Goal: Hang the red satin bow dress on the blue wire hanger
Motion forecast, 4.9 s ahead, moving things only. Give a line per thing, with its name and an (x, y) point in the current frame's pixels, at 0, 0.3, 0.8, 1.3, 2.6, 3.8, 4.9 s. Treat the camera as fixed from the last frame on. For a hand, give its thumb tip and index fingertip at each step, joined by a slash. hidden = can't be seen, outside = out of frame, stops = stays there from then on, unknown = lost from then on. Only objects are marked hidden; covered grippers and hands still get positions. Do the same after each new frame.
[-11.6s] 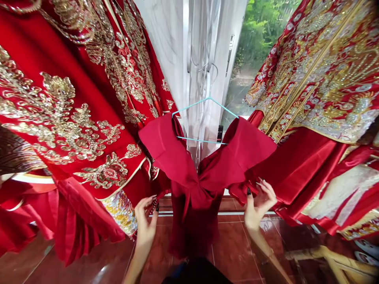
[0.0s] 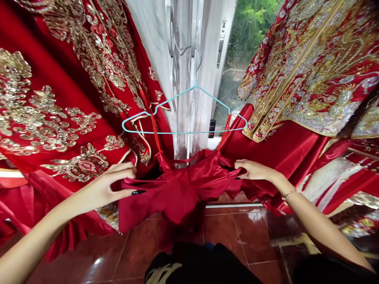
red satin bow dress: (187, 193) (186, 191) (190, 180) (192, 175) (190, 182) (188, 167) (200, 168)
right hand: (236, 177)/(236, 175) (240, 181)/(243, 176) (251, 141)/(256, 136) (254, 130)/(260, 127) (234, 127)/(232, 112) (248, 115)/(253, 107) (254, 91)/(260, 80)

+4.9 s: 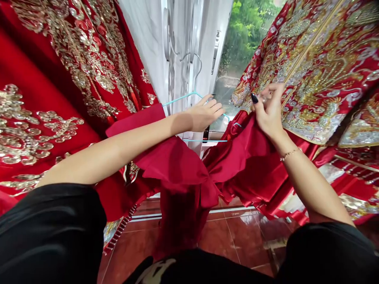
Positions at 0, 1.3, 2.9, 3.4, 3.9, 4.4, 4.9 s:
red satin bow dress: (198, 180) (192, 185) (183, 187) (183, 187) (183, 187) (185, 192) (184, 183)
left hand: (207, 119)/(221, 113) (211, 134)/(222, 131) unknown
right hand: (252, 100)/(256, 90) (219, 98)/(236, 106) (237, 174)/(247, 168) unknown

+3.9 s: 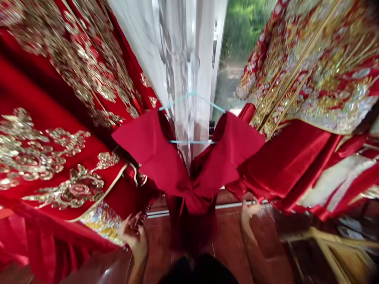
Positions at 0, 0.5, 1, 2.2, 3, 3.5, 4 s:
red satin bow dress: (192, 189) (193, 199) (192, 190) (194, 184) (196, 183) (191, 176) (190, 174)
left hand: (141, 227)/(129, 217) (178, 143)/(176, 114) (162, 140)/(162, 108) (149, 137)/(159, 114) (148, 127)/(156, 116) (138, 111)/(149, 98) (128, 113)/(142, 108)
right hand: (245, 183)/(251, 180) (218, 143)/(231, 117) (234, 138)/(234, 120) (257, 128)/(256, 128) (258, 128)/(257, 129) (255, 129)/(255, 131) (253, 131)/(252, 133)

